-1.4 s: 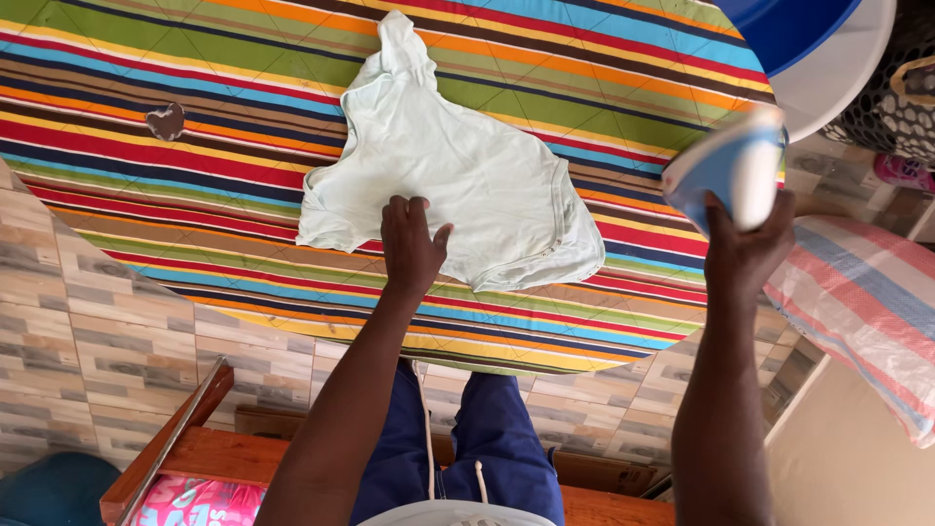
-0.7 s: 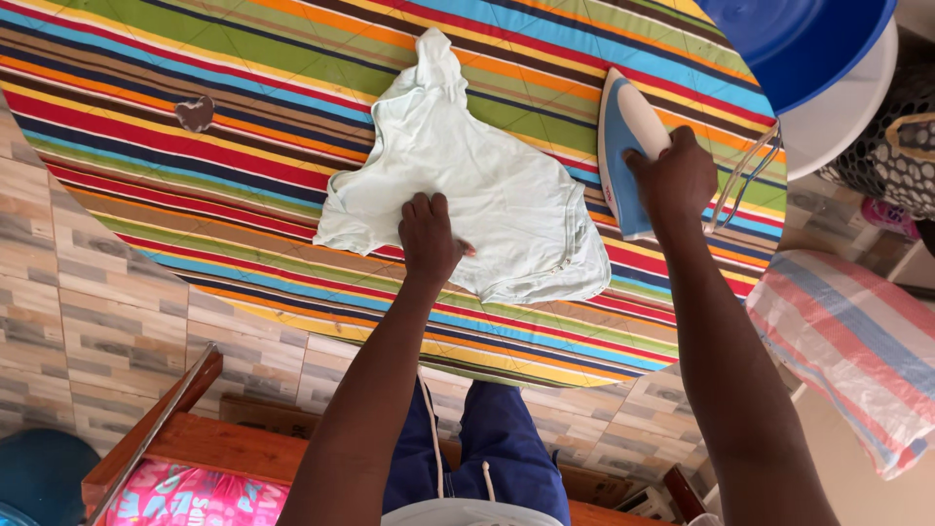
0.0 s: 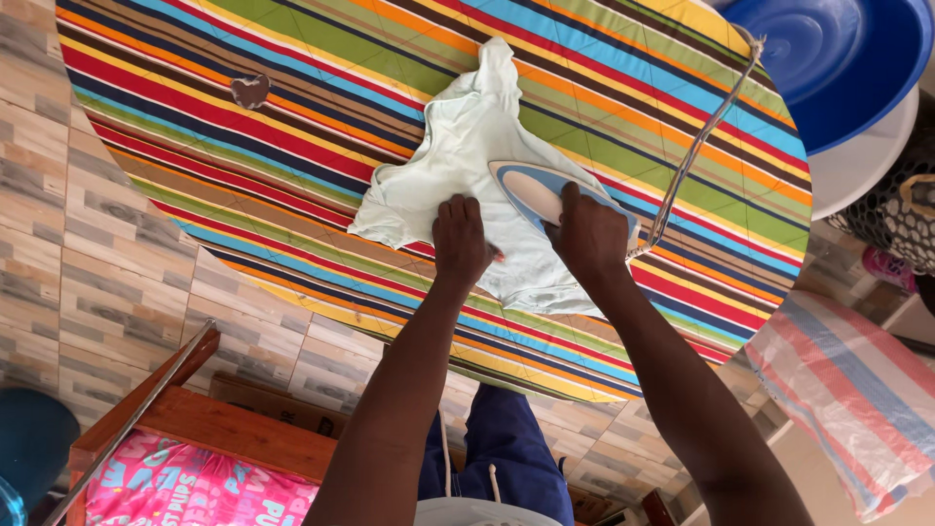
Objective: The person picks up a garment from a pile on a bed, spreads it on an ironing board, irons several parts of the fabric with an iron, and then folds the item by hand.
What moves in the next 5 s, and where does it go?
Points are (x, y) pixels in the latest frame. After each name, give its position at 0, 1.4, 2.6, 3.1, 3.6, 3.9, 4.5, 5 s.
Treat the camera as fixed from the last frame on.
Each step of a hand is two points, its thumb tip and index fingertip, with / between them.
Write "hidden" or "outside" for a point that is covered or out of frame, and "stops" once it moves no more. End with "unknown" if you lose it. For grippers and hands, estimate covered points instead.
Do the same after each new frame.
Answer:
pale mint baby bodysuit: (479, 183) (470, 240) (505, 196) (489, 205) (485, 218) (494, 217) (488, 214) (487, 210)
blue and white iron: (562, 202) (489, 184) (488, 243) (435, 236) (445, 267) (418, 242) (464, 285) (442, 279)
left hand: (495, 246)/(475, 208) (409, 217)/(394, 203) (395, 233)/(361, 193) (364, 231)/(355, 218) (368, 233)/(351, 227) (378, 252)/(363, 242) (369, 244)/(361, 234) (382, 246)/(358, 231)
right hand: (542, 223)/(566, 201) (485, 204)/(509, 176) (481, 268)/(508, 251) (431, 257)/(453, 240) (436, 291)/(461, 281) (415, 264)/(436, 252) (452, 310)/(471, 296) (432, 302)/(453, 291)

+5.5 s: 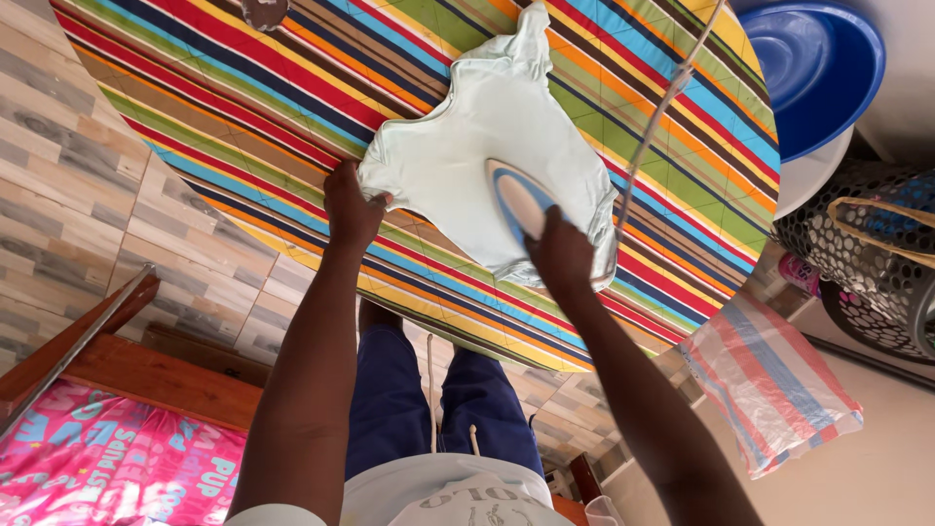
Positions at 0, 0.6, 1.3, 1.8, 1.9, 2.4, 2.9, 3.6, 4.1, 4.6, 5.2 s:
pale mint baby bodysuit: (482, 153) (497, 147) (483, 153) (489, 147) (489, 146) (500, 154) (519, 129) (527, 122) (534, 111) stops
blue and white iron: (529, 209) (552, 238) (565, 143) (599, 134) (603, 125) (710, 82) (748, 64) stops
left hand: (389, 196)/(361, 165) (392, 192)/(363, 164) (385, 192)/(357, 164) (386, 187)/(358, 164) (386, 187)/(358, 164) (393, 190)/(357, 166) (527, 3)/outside outside outside stops
right hand: (522, 234)/(548, 219) (541, 269)/(545, 241) (554, 169)/(586, 154) (586, 148)/(623, 138) (590, 138)/(626, 128) (705, 86)/(753, 39) (558, 25)/(575, 24) (569, 13)/(583, 4) (561, 19)/(578, 8) (563, 19)/outside (564, 18)/(585, 4)

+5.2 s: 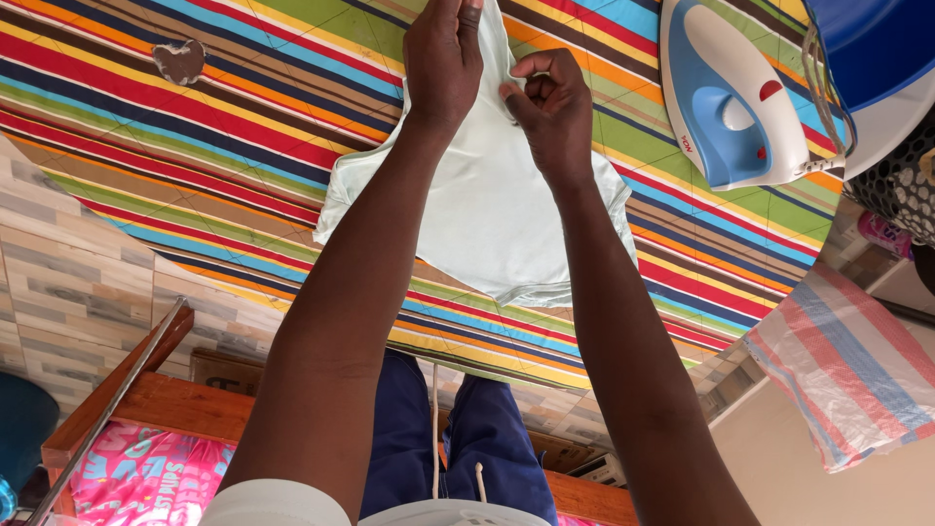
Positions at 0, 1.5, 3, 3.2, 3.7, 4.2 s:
pale mint baby bodysuit: (488, 183) (485, 197) (467, 207) (468, 209) (467, 209) (460, 212)
blue and white iron: (729, 105) (719, 104) (453, 104) (478, 94) (465, 99) (483, 143)
left hand: outside (445, 24)/(422, 12) (408, 90)/(397, 99) (409, 91)/(398, 100) (405, 94)/(397, 100) (400, 96)/(395, 101)
right hand: (502, 87)/(521, 70) (724, 117)/(769, 80) (476, 113)/(506, 46) (495, 103)/(528, 43) (501, 105)/(526, 41) (529, 161)/(543, 95)

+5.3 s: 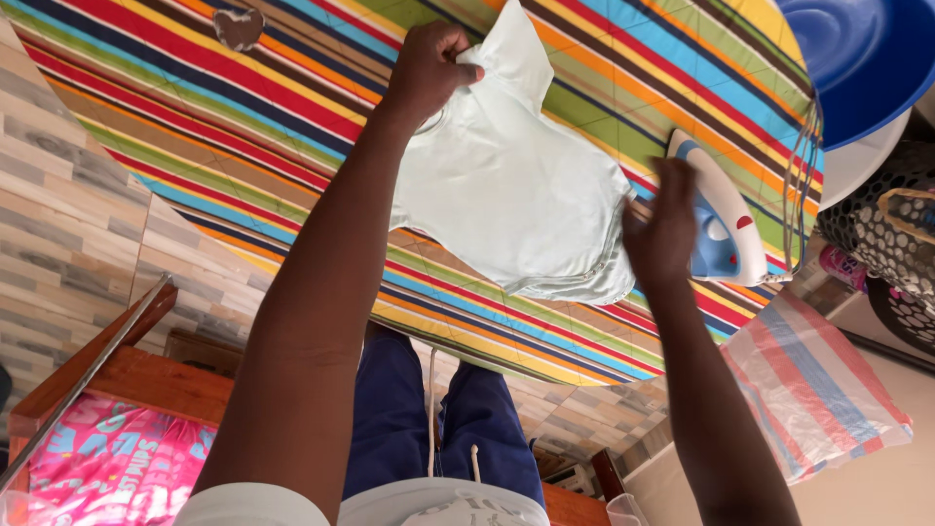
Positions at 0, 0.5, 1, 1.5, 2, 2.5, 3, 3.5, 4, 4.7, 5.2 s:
pale mint baby bodysuit: (504, 172) (510, 93) (519, 64) (515, 76) (538, 92) (534, 104) (531, 104) (532, 105) stops
left hand: (484, 74)/(458, 68) (401, 31)/(388, 19) (391, 186)/(358, 163) (392, 185)/(380, 185) (413, 235)/(400, 211) (434, 240)/(430, 239) (439, 228)/(436, 229) (438, 215)/(439, 220) (428, 203)/(425, 208) (439, 202)/(429, 203) (439, 207)/(425, 202)
right hand: (626, 203)/(654, 163) (670, 83)/(684, 63) (411, 182)/(423, 154) (428, 175)/(432, 167) (470, 219)/(468, 208) (488, 225)/(482, 215) (482, 212)/(493, 205) (488, 212)/(492, 209) (490, 211)/(493, 210) (452, 251)/(456, 248) (447, 255)/(452, 259)

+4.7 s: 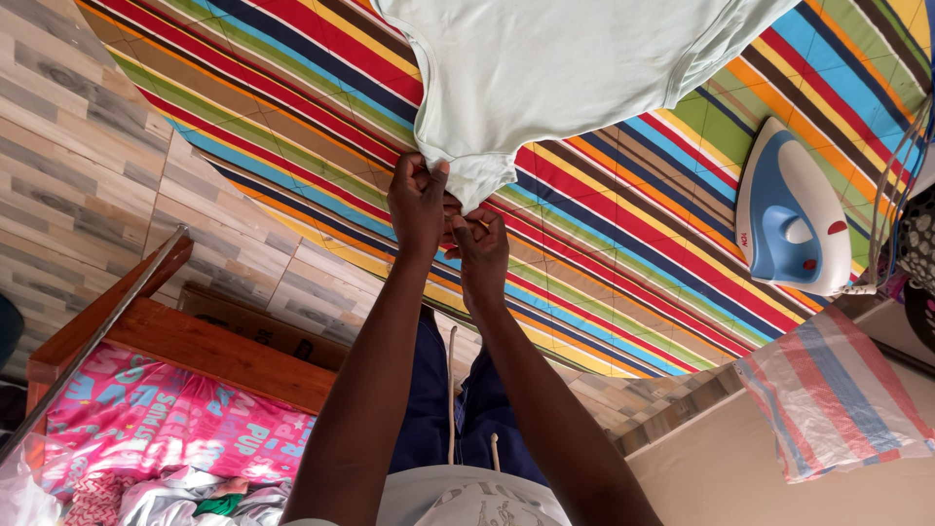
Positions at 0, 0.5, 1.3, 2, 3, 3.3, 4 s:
pale mint baby bodysuit: (558, 56) (558, 58) (550, 56) (526, 47) (519, 35) stops
blue and white iron: (790, 216) (790, 216) (790, 216) (632, 220) (444, 224) (445, 222) (451, 228)
left hand: (446, 162)/(435, 163) (446, 169)/(430, 162) (461, 195)/(443, 168) (388, 146)/(366, 137) (382, 150)/(364, 150) stops
right hand: (459, 218)/(464, 214) (454, 222)/(460, 226) (596, 178)/(596, 169) (619, 232)/(656, 189) (425, 257)/(419, 212) (429, 260)/(418, 221) (433, 265)/(424, 225)

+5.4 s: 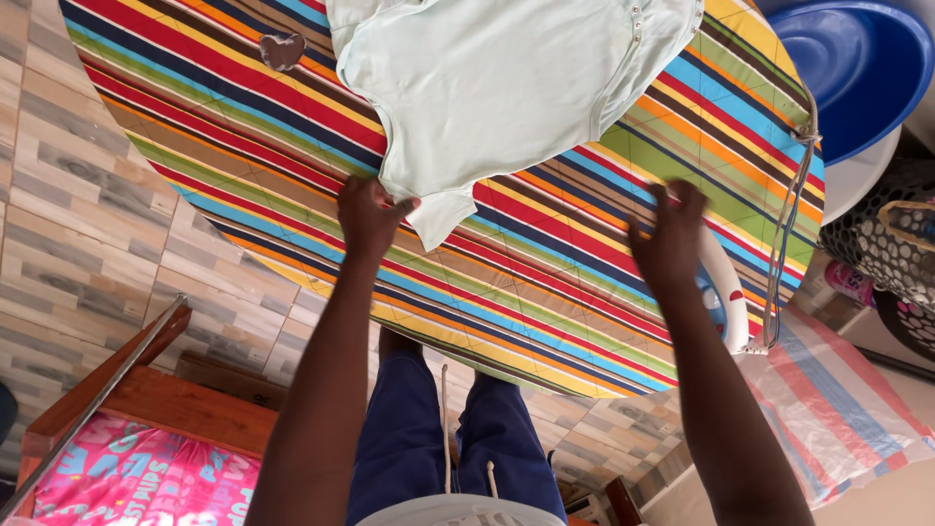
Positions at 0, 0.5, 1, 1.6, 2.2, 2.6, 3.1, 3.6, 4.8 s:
pale mint baby bodysuit: (497, 85) (508, 79) (486, 396) (441, 143) (415, 174) (443, 198) (463, 199) (483, 130) (501, 161)
left hand: (418, 200)/(386, 202) (421, 211)/(407, 198) (360, 346)/(365, 320) (354, 95)/(345, 83) (308, 226)/(295, 232) (361, 196)/(336, 173) (443, 67)/(436, 46) (423, 74)/(413, 77) (484, 270)/(482, 274)
right hand: (631, 222)/(649, 191) (597, 131)/(599, 127) (569, 363)/(567, 365) (543, 172)/(556, 166) (536, 245)/(543, 227) (550, 267)/(561, 251) (553, 248)/(561, 231) (579, 172)/(587, 162) (597, 253)/(610, 253)

